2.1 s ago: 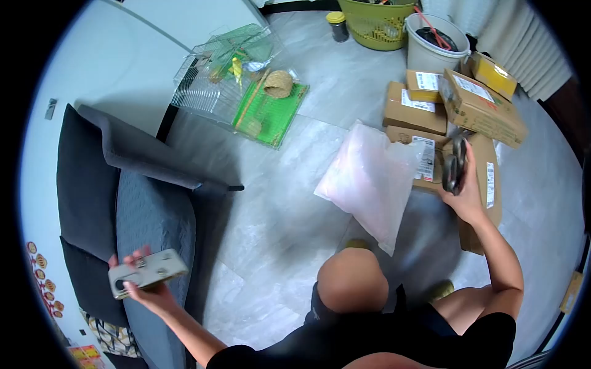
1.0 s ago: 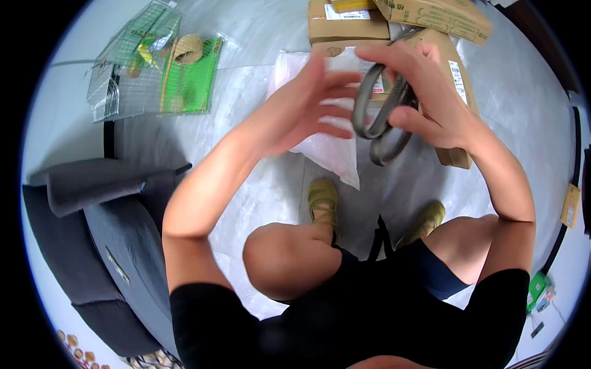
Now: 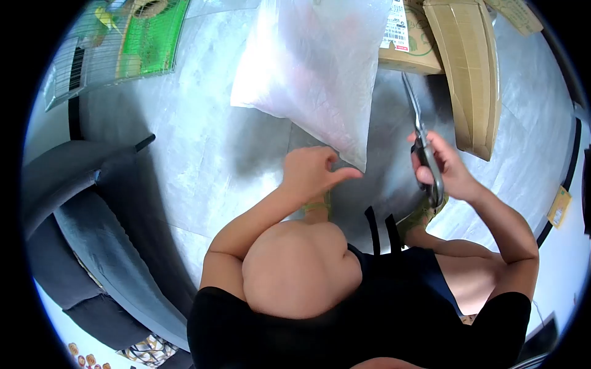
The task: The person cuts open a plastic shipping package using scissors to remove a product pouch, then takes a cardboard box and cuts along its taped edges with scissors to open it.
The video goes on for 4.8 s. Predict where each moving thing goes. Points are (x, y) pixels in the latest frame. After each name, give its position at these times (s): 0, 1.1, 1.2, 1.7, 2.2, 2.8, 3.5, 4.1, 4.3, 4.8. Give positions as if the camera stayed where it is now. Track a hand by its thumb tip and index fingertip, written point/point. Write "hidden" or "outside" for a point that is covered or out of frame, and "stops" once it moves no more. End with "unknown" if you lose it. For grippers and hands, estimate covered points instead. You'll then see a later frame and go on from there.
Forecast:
metal scissors with dark handles: (422, 143) (388, 157) (386, 155) (381, 137) (364, 118) (375, 149) (394, 59) outside (395, 56) (389, 133)
white plastic shipping bag: (309, 60) (298, 53) (299, 53) (296, 54) (298, 55) (296, 54) (295, 58) (299, 58) (299, 58) (302, 53)
left hand: (355, 174)/(328, 164) (310, 123)/(296, 140) (316, 124)/(301, 139) (306, 129)/(294, 139) (311, 139)/(300, 148) (305, 138)/(294, 147) (301, 129)/(279, 136) (317, 134)/(295, 108) (307, 120)/(296, 93) (319, 113)/(315, 113)
right hand: (416, 176)/(407, 140) (445, 164)/(369, 181) (440, 155)/(370, 181) (439, 134)/(361, 163) (423, 110)/(347, 147) (422, 155)/(363, 175) (416, 82)/(409, 33) (402, 48)/outside (405, 126)/(397, 74) (421, 129)/(374, 165)

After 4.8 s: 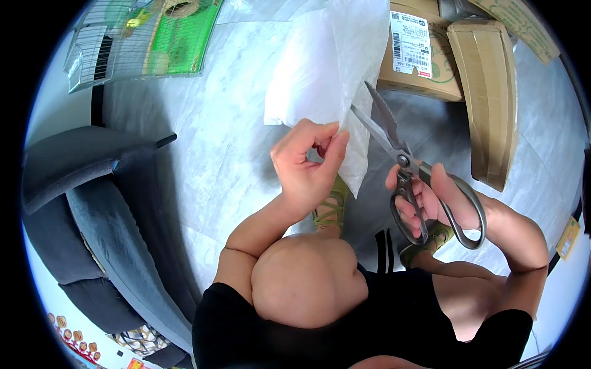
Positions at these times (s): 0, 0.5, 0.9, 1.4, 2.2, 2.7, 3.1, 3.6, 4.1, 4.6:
metal scissors with dark handles: (404, 161) (394, 106) (399, 51) (409, 90) (406, 57) (436, 81) (416, 76) (431, 33) (452, 70) (565, 101)
white plastic shipping bag: (328, 72) (332, 70) (326, 71) (338, 81) (325, 88) (340, 96) (352, 104) (301, 76) hidden hidden
pink product pouch: hidden hidden hidden (328, 75) (328, 75) (328, 75) (359, 112) (297, 91) hidden hidden
left hand: (340, 135)/(336, 134) (355, 142)/(351, 140) (357, 141)/(343, 142) (314, 56)/(297, 70) (258, 59)/(246, 65) (258, 83)/(235, 61) (368, 87)/(364, 82) (271, 36)/(288, 53) unknown
right hand: (435, 159)/(389, 190) (407, 107)/(370, 123) (414, 47)/(394, 87) (398, 119)/(405, 101) (400, 92)/(407, 54) (420, 105)/(425, 77) (392, 108)/(403, 76) (414, 72)/(398, 46) (465, 54)/(409, 56) (568, 103)/(551, 75)

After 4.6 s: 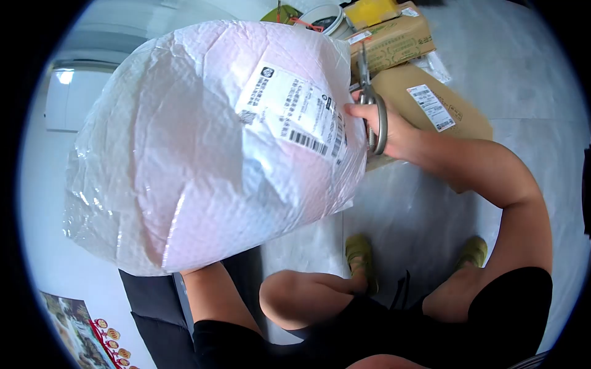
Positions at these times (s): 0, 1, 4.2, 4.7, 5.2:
metal scissors with dark handles: (368, 92) (563, 125) hidden (497, 116) (505, 139)
white plastic shipping bag: (217, 143) (506, 81) (551, 120) stops
pink product pouch: (240, 143) (295, 51) (305, 216) (314, 215) (314, 215)
long flat brown cardboard box: (429, 111) (429, 111) (429, 111) (429, 111) (430, 127)
left hand: (149, 182)/(155, 168) outside (332, 262)/(327, 248) (334, 145)/(333, 135) (384, 128)/(365, 106)
right hand: (343, 105)/(349, 98) (560, 120)/(566, 130) (533, 73)/(532, 81) (484, 119)/(496, 118) (493, 131)/(500, 141)

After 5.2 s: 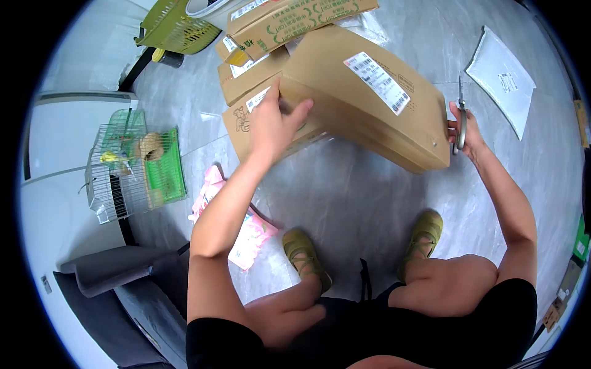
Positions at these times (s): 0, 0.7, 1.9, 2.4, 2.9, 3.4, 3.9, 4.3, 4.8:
metal scissors with dark handles: (461, 109) (466, 124) (450, 90) (439, 106) (463, 134) (471, 158) (472, 158) (455, 134) (456, 135)
long flat brown cardboard box: (368, 97) (383, 119) (385, 159) (390, 167) (403, 152) (397, 156) (395, 154) (388, 158) (383, 157)
left hand: (311, 107)/(281, 80) (336, 114)/(312, 97) (270, 181)/(297, 195) (298, 188)/(282, 144) (409, 175)/(409, 113) stops
right hand: (450, 101)/(452, 109) (454, 117)/(457, 125) (435, 83)/(435, 89) (434, 93)/(418, 97) (463, 153)/(465, 127) (473, 174)/(478, 147) (469, 170)/(477, 144) (459, 144)/(462, 119) (457, 150)/(462, 124)

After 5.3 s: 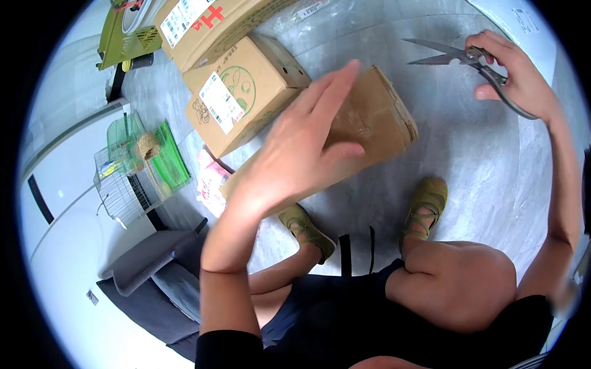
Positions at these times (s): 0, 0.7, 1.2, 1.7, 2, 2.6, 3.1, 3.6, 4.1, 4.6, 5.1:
metal scissors with dark handles: (471, 56) (471, 83) (461, 76) (465, 89) (487, 73) (412, 82) (407, 83) (410, 83) (410, 83) (408, 81) (422, 76)
long flat brown cardboard box: (328, 143) (320, 157) (318, 157) (318, 160) (313, 165) (306, 161) (312, 157) (305, 156) (305, 159) (292, 164) (291, 167)
left hand: (357, 151)/(354, 66) (364, 101)/(374, 86) (365, 100)/(367, 91) (370, 99)/(371, 96) (370, 105)/(370, 96) (334, 104)/(348, 73) (340, 114)/(330, 89) (317, 100)/(335, 82) (328, 150)/(294, 98) (293, 128)/(298, 109) (276, 147)/(272, 120)
right hand: (472, 103)/(473, 52) (497, 121)/(465, 92) (493, 110)/(466, 87) (486, 151)/(491, 87) (480, 127)/(482, 78) (386, 121)/(396, 86) (386, 115)/(394, 85) (387, 116)/(398, 85) (386, 113)/(400, 87) (387, 109)/(396, 85) (394, 112)/(409, 78)

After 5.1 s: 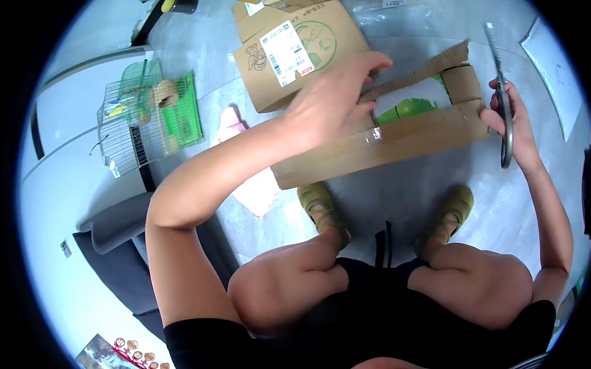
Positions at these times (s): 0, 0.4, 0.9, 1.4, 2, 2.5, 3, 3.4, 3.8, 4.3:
metal scissors with dark handles: (502, 92) (488, 125) (419, 110) (383, 126) (386, 130) (434, 143) (442, 182) (442, 183) (476, 185) (504, 86)
long flat brown cardboard box: (380, 131) (353, 141) (335, 138) (330, 143) (332, 144) (336, 139) (344, 131) (351, 135) (364, 128) (351, 125)
left hand: (377, 105)/(381, 77) (349, 113)/(369, 116) (355, 110)/(353, 114) (355, 120)/(357, 120) (360, 120)/(360, 118) (349, 129)/(349, 110) (329, 92)/(346, 81) (326, 111)/(341, 102) (329, 153)/(358, 131) (308, 191)/(305, 163)
right hand: (479, 112)/(487, 91) (490, 179)/(495, 109) (442, 161)/(431, 100) (405, 179)/(396, 122) (413, 181)/(395, 122) (467, 149)/(426, 113) (459, 160)/(443, 163) (460, 165)/(449, 169) (473, 162)/(475, 159) (481, 115)/(489, 70)

